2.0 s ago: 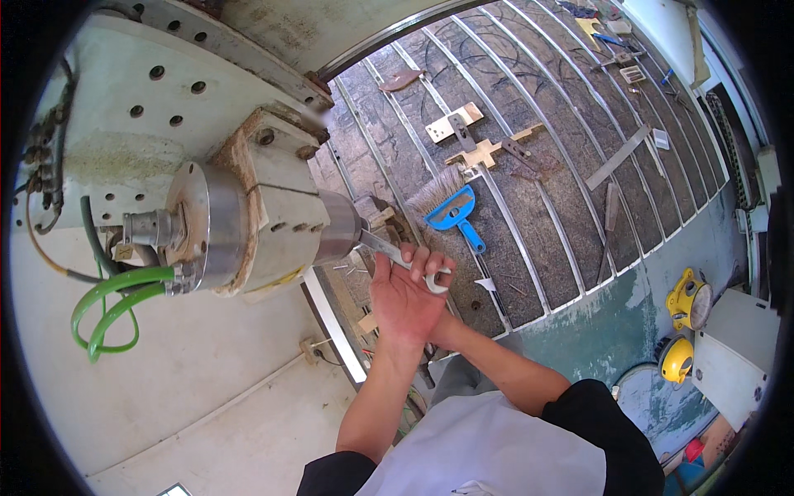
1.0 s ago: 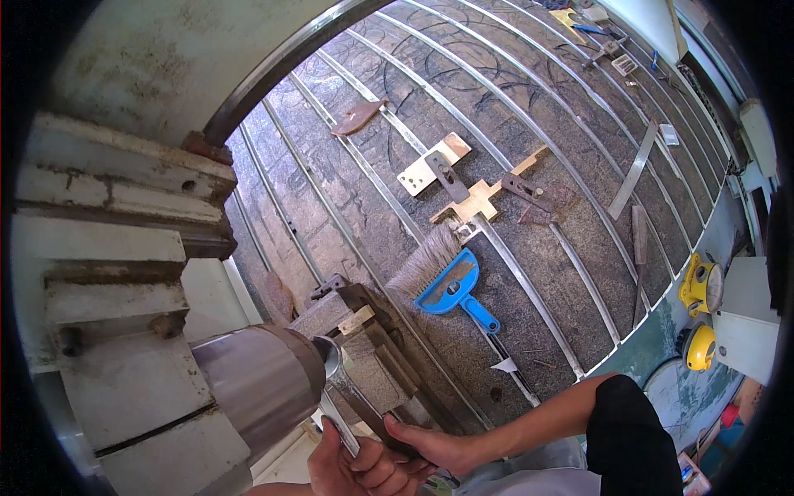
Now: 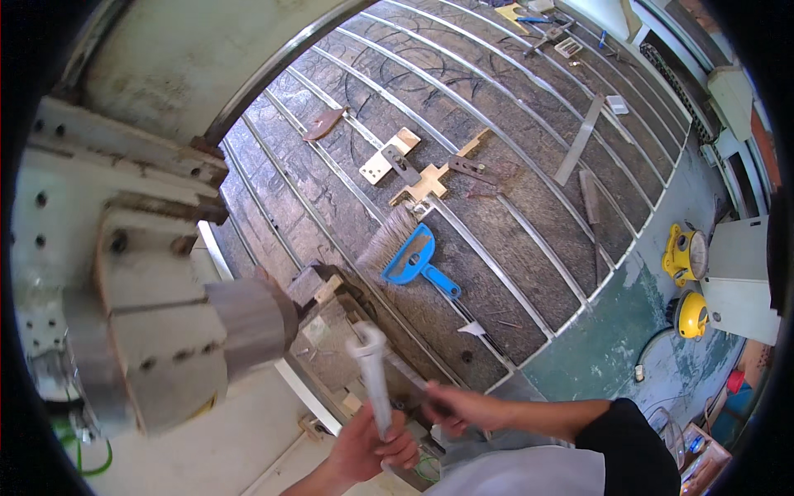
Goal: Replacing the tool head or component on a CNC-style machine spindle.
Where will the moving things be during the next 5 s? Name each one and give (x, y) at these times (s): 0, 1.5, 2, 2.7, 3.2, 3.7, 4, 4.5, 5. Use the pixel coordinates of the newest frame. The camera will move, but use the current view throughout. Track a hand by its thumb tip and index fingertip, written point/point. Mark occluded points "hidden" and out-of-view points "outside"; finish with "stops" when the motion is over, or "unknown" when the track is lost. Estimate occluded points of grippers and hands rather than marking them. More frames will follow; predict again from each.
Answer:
silver open-end wrench: (376, 384) (542, 277) stops
dark rusty wrench: (403, 368) (560, 244) stops
blue hand brush: (409, 255) (408, 230) (458, 250) (499, 259) stops
metal file with wooden handle: (593, 216) (593, 216) (593, 216) (594, 220) (532, 171) (352, 289) (358, 275) (344, 285) (325, 291)
left hand: (364, 396)/(385, 438) (510, 472)/(514, 469) (534, 475)/(535, 472) (525, 473)/(528, 471) (542, 459)/(545, 457) (548, 443)/(551, 440) stops
right hand: (431, 378)/(443, 412) (439, 247)/(440, 228) (488, 266)/(488, 249) (590, 207)/(576, 196) (576, 167)/(547, 151) (412, 245)/(374, 251) (404, 234)/(373, 236) (387, 242)/(356, 250) (375, 238)/(361, 247)

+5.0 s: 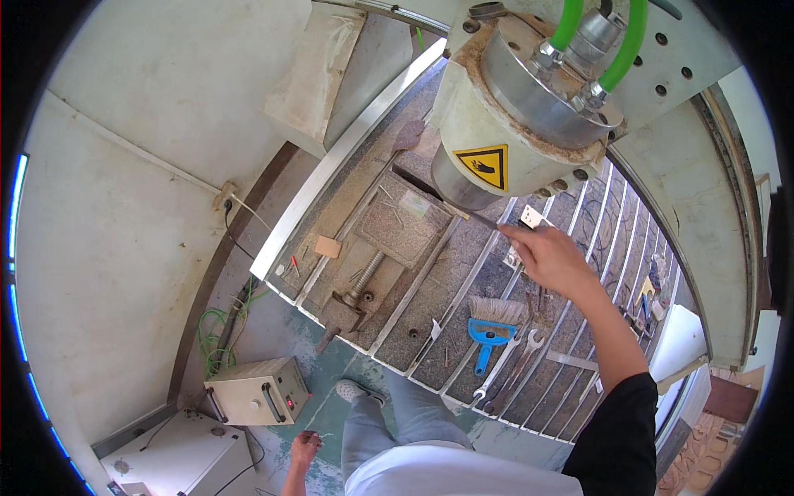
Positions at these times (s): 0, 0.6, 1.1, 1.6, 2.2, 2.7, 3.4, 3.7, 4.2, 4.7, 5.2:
metal file with wooden handle: (498, 227) (507, 235) (505, 228) (493, 223) (492, 225) (507, 232) (510, 235) (533, 289) hidden hidden hidden
left hand: (315, 435)/(317, 436) (316, 436)/(318, 437) (319, 437)/(319, 437) (317, 435)/(318, 436) (313, 437)/(315, 437) (310, 433)/(312, 434) (310, 436)/(311, 436) (290, 455)/(289, 453) outside outside (189, 489)/(177, 475)
right hand: (524, 249)/(509, 237) (527, 245)/(514, 235) (527, 240)/(511, 229) (513, 234)/(498, 221) (517, 240)/(501, 228) (529, 247)/(518, 236) (539, 250)/(528, 235) (527, 298)/(537, 280) (456, 332)/(465, 327) (283, 492)/(275, 480) outside/(198, 481)

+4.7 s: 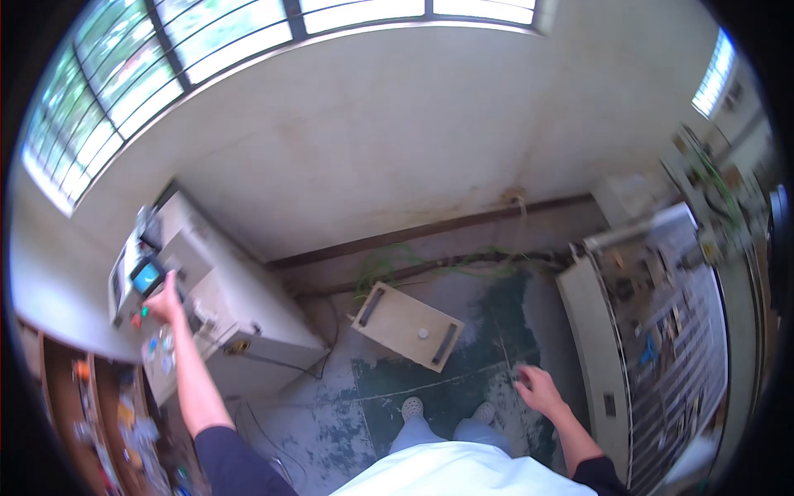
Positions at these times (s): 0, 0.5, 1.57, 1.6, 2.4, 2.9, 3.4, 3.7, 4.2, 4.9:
handheld CNC controller with keypad: (153, 283) (498, 301) (536, 339) (535, 340) (517, 355) (536, 350) (540, 351) (538, 353) (534, 357) (540, 353)
left hand: (170, 274)/(155, 296) (485, 308)/(462, 290) (530, 339)/(517, 334) (528, 339)/(515, 335) (494, 364)/(483, 358) (524, 357)/(513, 352) (527, 361)/(516, 354) (527, 363)/(509, 352) (521, 368)/(507, 358) (518, 364)/(503, 352)
right hand: (516, 385)/(519, 369) (483, 338)/(495, 311) (516, 355)/(514, 361) (517, 355)/(514, 362) (517, 361)/(513, 370) (524, 364)/(520, 365) (529, 363)/(526, 366) (527, 367)/(524, 370) (524, 371)/(523, 370) (537, 366)/(534, 365)

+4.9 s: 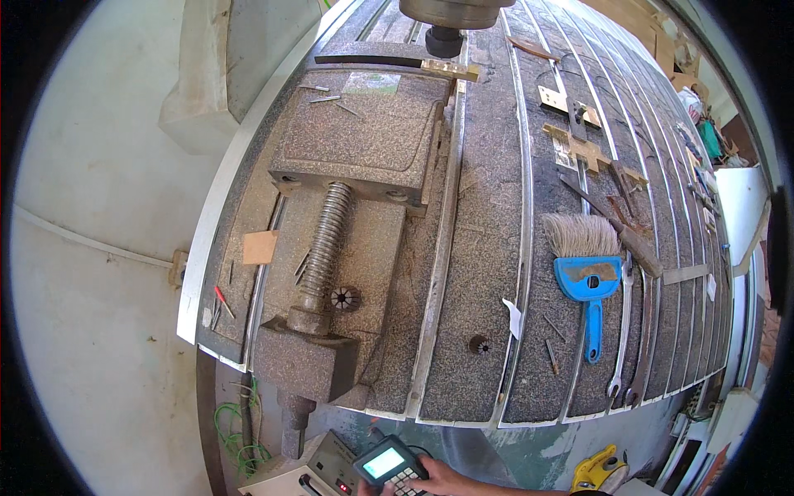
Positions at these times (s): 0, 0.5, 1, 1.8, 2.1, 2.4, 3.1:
handheld CNC controller with keypad: (392, 471) outside outside outside stops
left hand: (391, 489)/(365, 479) (195, 358)/(160, 308) (453, 44)/(395, 1) (448, 31)/outside stops
right hand: (409, 484)/(412, 466) outside/(394, 483) outside/(394, 495) outside outside outside/(393, 495) outside/(394, 488)

